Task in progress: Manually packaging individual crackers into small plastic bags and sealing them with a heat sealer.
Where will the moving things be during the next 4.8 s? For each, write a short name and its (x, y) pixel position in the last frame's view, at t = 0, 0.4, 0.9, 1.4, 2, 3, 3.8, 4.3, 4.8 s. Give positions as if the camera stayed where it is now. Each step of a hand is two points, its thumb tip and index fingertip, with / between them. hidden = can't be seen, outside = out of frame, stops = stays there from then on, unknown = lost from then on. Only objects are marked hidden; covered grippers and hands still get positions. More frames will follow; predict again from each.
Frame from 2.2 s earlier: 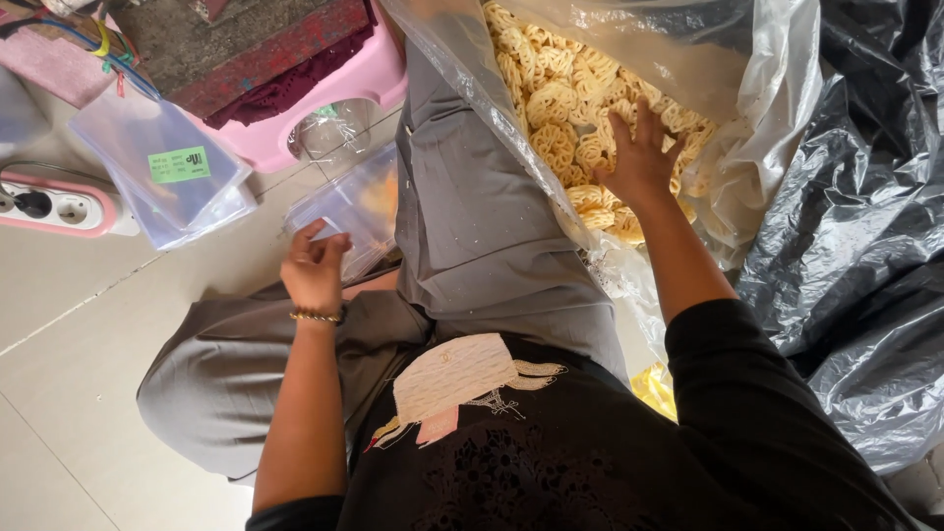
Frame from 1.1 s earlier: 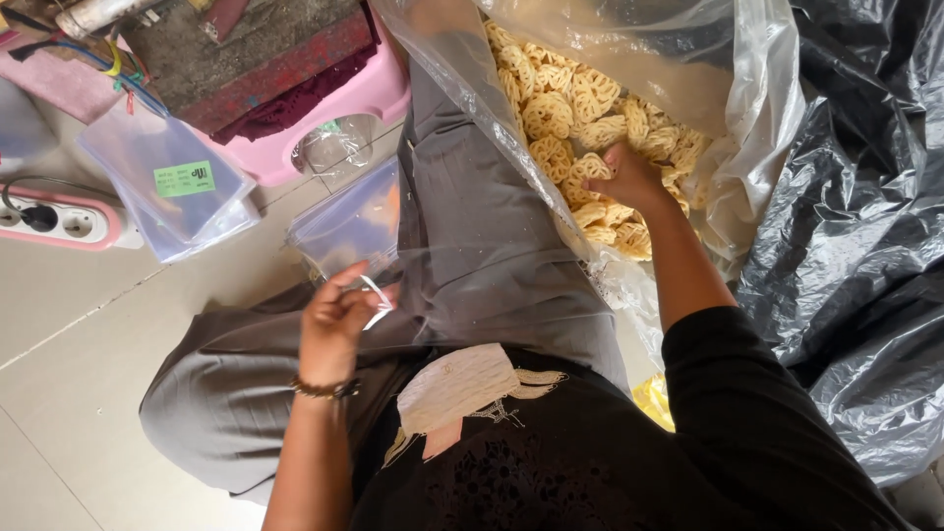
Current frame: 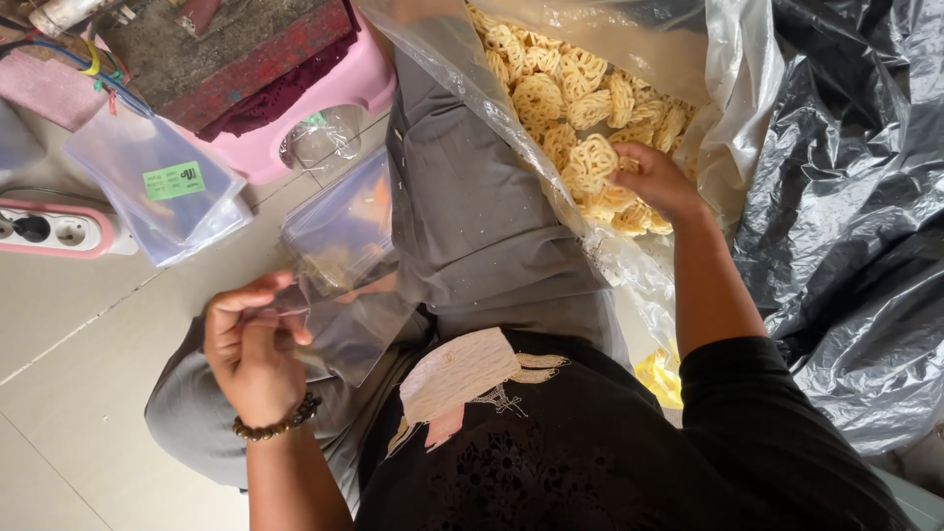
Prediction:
small clear plastic bag: (347, 317) (389, 322) (431, 289) (412, 296) (413, 317) (412, 228) (430, 288) (445, 307) (442, 315)
round lattice cracker: (593, 162) (614, 144) (476, 275) (458, 289) (415, 302) (396, 251) (429, 302) (441, 328) (451, 335)
round lattice cracker: hidden hidden hidden hidden (660, 144) (600, 153) (456, 225) (447, 300) (438, 313)
left hand: (270, 311)/(266, 302) (345, 284)/(350, 289) (442, 288)/(455, 247) (428, 305)/(432, 259) (425, 324)/(421, 259) (399, 278)/(380, 233) (429, 322)/(414, 276) (463, 338)/(437, 284) (447, 334)/(433, 279)
right hand: (613, 176)/(611, 146) (620, 149)/(638, 112) (497, 283)/(484, 275) (465, 290)/(455, 274) (442, 326)/(441, 313) (602, 157)/(617, 135) (474, 221)/(471, 199) (471, 316)/(452, 280) (476, 258)/(473, 261)

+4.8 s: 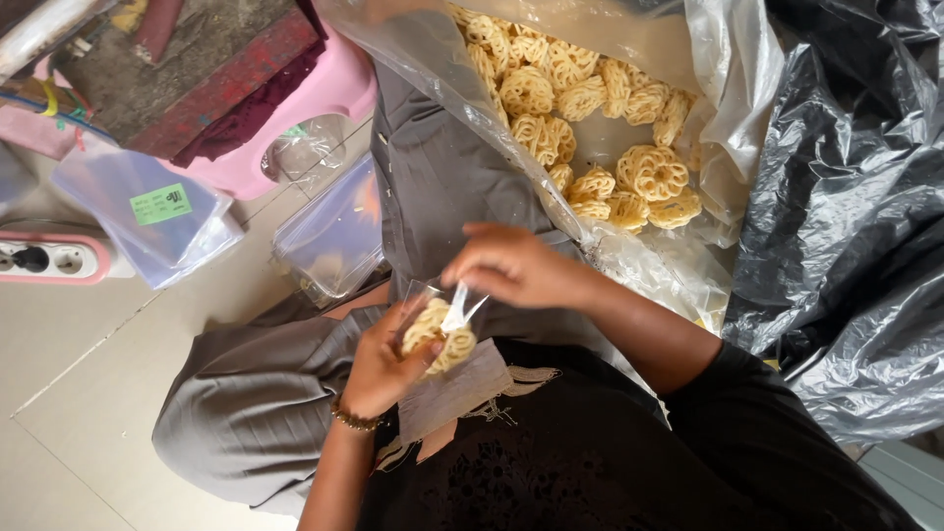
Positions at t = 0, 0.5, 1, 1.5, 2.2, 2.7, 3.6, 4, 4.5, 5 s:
small clear plastic bag: (440, 327) (426, 304) (371, 293) (372, 294) (426, 267) (427, 319) (389, 310) (391, 313) (376, 285) (357, 272)
round lattice cracker: (448, 348) (432, 337) (390, 327) (397, 330) (420, 304) (428, 362) (394, 343) (398, 343) (379, 299) (360, 286)
round lattice cracker: (432, 329) (429, 310) (373, 295) (373, 296) (419, 274) (434, 328) (396, 324) (397, 327) (377, 292) (358, 277)
round lattice cracker: hidden (530, 92) (532, 98) (533, 110) (423, 241) (431, 296) (393, 307) (393, 312) (372, 284) (352, 268)
left hand: (446, 346)/(430, 290) (446, 355)/(419, 294) (384, 331)/(367, 289) (390, 336)/(365, 282) (440, 304)/(405, 245) (410, 269)/(417, 244) (332, 302)/(345, 254) (329, 299)/(350, 262) (318, 296)/(320, 286) (297, 283)/(296, 264)
right hand: (469, 271)/(467, 274) (531, 161)/(519, 135) (548, 133)/(549, 106) (534, 111)/(541, 78) (456, 249)/(419, 207) (410, 252)/(400, 255) (432, 249)/(424, 244) (434, 257)/(422, 253) (430, 236)/(429, 238) (415, 231)/(413, 224)

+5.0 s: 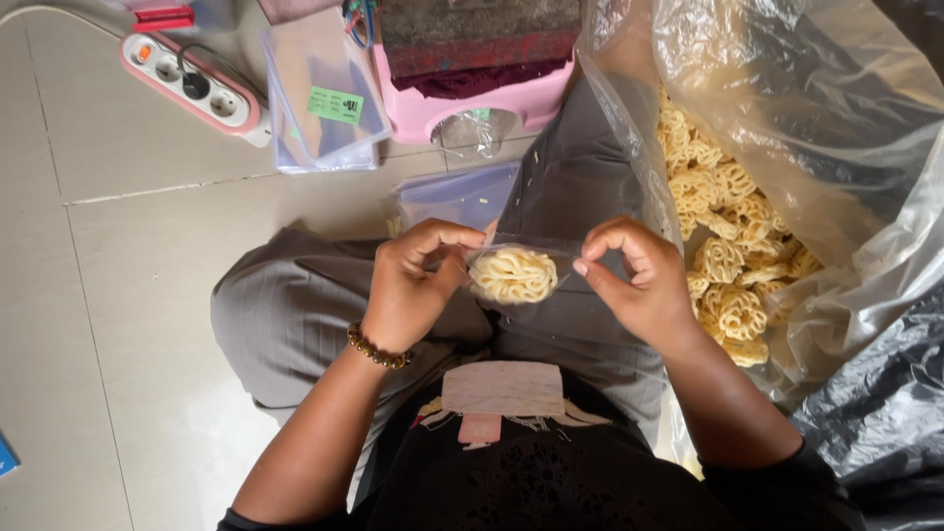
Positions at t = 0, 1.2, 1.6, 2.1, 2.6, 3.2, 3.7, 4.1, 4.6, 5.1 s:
small clear plastic bag: (516, 270) (472, 46) (476, 54) (455, 216) (420, 328) (406, 501) hidden hidden hidden hidden
round lattice cracker: (512, 283) (471, 101) (474, 111) (448, 234) (413, 357) hidden hidden hidden hidden hidden
round lattice cracker: (513, 274) (474, 54) (477, 64) (455, 220) (414, 339) hidden hidden hidden hidden hidden
round lattice cracker: (516, 265) (471, 16) (475, 27) (462, 205) (414, 322) hidden hidden hidden hidden hidden
left hand: (462, 251)/(483, 237) outside outside (412, 193)/(418, 187) (308, 327)/(325, 315) outside/(366, 498) (307, 355)/(248, 333) (369, 288)/(344, 257) (443, 254)/(428, 218) (391, 215)/(381, 202)
right hand: (577, 263)/(585, 259) outside outside (502, 165)/(489, 162) (551, 310)/(523, 253) (429, 482)/(393, 397) (275, 144)/(284, 64) (584, 189)/(582, 162) (690, 213)/(728, 176) (668, 223)/(697, 211)

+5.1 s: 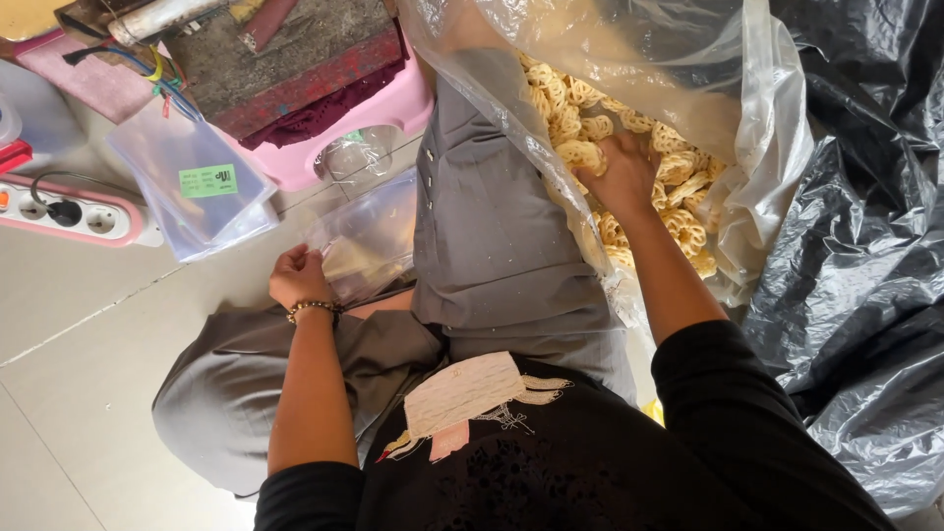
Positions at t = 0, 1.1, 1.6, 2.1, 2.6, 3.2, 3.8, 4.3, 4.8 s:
small clear plastic bag: (366, 236) (349, 244) (434, 322) (408, 227) (323, 337) (375, 368) (379, 342) (385, 315) (378, 322)
handful of lattice crackers: (584, 158) (603, 177) (471, 346) (490, 266) (502, 222) (481, 284) (425, 309) (449, 332) (425, 295)
left hand: (317, 254)/(302, 246) (299, 262)/(298, 254) (396, 296)/(437, 277) (373, 298)/(369, 289) (292, 299)/(263, 277) (337, 328)/(322, 259) (364, 310)/(374, 279) (369, 313)/(379, 272) (375, 312)/(366, 261)
right hand: (576, 170)/(598, 149) (586, 183)/(615, 133) (502, 351)/(428, 268) (543, 259)/(494, 236) (549, 226)/(511, 171) (526, 296)/(479, 222) (446, 339)/(413, 283) (473, 349)/(423, 281) (439, 305)/(445, 288)

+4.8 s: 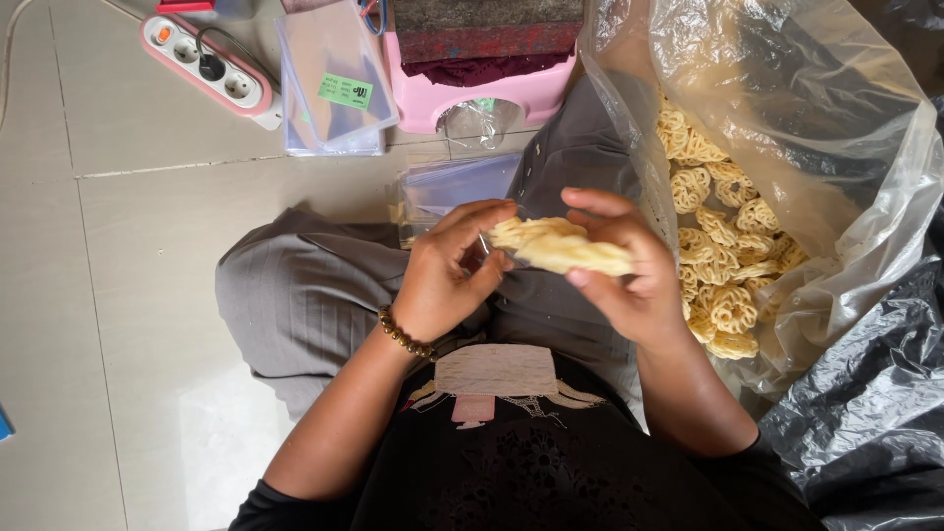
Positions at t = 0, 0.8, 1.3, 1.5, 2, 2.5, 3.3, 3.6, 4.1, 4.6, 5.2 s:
small clear plastic bag: (509, 254) (521, 265) (532, 317) (535, 322) (542, 308) (552, 260) (504, 236) (494, 239) (511, 56) (493, 27) (483, 61)
handful of lattice crackers: (558, 248) (538, 254) (532, 317) (537, 323) (542, 308) (541, 273) (495, 241) (490, 241) (511, 59) (493, 30) (479, 67)
left hand: (493, 250)/(512, 199) (523, 259)/(531, 207) (524, 344)/(524, 316) (522, 380)/(532, 324) (538, 368)/(551, 284) (550, 288)/(541, 220) (451, 222)/(454, 221) (441, 225)/(454, 206) (451, 39)/(453, 40) outside (435, 8)/(441, 5)
right hand: (567, 261)/(579, 248) (532, 262)/(535, 223) (575, 285)/(565, 255) (560, 300)/(555, 273) (554, 271)/(554, 268) (626, 225)/(612, 197) (567, 223)/(569, 226) (546, 241)/(554, 234) outside outside (549, 3)/outside

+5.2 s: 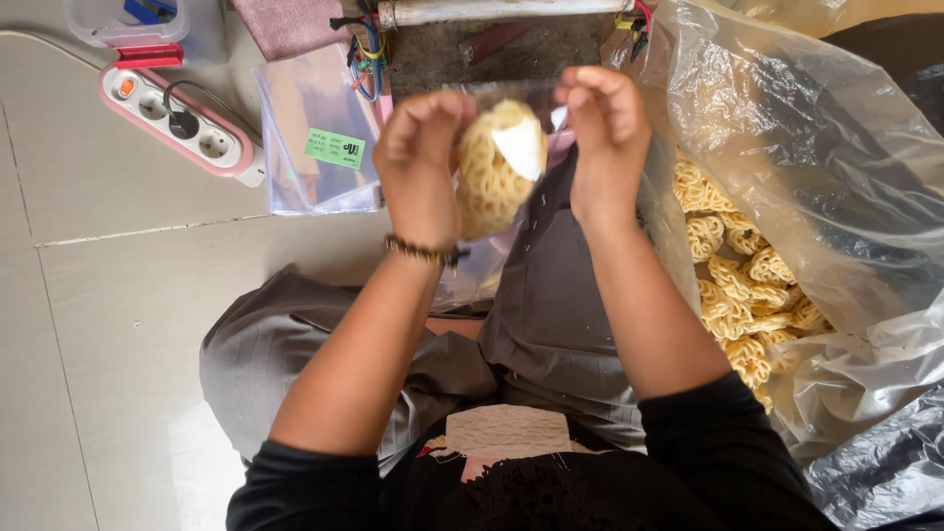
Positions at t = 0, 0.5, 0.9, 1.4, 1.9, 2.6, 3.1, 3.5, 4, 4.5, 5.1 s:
small clear plastic bag: (504, 159) (513, 371) outside outside (117, 288) hidden hidden hidden (54, 250) stops
handful of lattice crackers: (500, 165) (513, 373) outside outside (114, 289) hidden hidden hidden (50, 250) stops
small clear plastic bag: hidden hidden hidden (473, 276) (473, 276) (474, 250) (495, 271) (512, 304) (530, 329) (501, 384) (523, 388)
handful of lattice crackers: hidden hidden hidden hidden hidden (731, 287) (704, 289) (747, 287) (650, 322) (645, 296) (585, 358)
left hand: (456, 111)/(463, 108) (497, 309)/(502, 313) (351, 449)/(366, 428) outside (144, 390)/(220, 301) (463, 289)/(442, 250) (423, 284)/(436, 267) (475, 293)/(466, 260) (498, 371)/(506, 351) (476, 362)/(462, 278) (499, 329)/(519, 337)
right hand: (574, 103)/(581, 75) (540, 305)/(527, 277) (546, 451)/(527, 356) outside/(521, 501) (518, 412)/(503, 340) (725, 296)/(747, 278) (705, 291)/(723, 284) (741, 296)/(761, 268) (659, 337)/(651, 292) (661, 307)/(663, 269) (595, 384)/(609, 336)

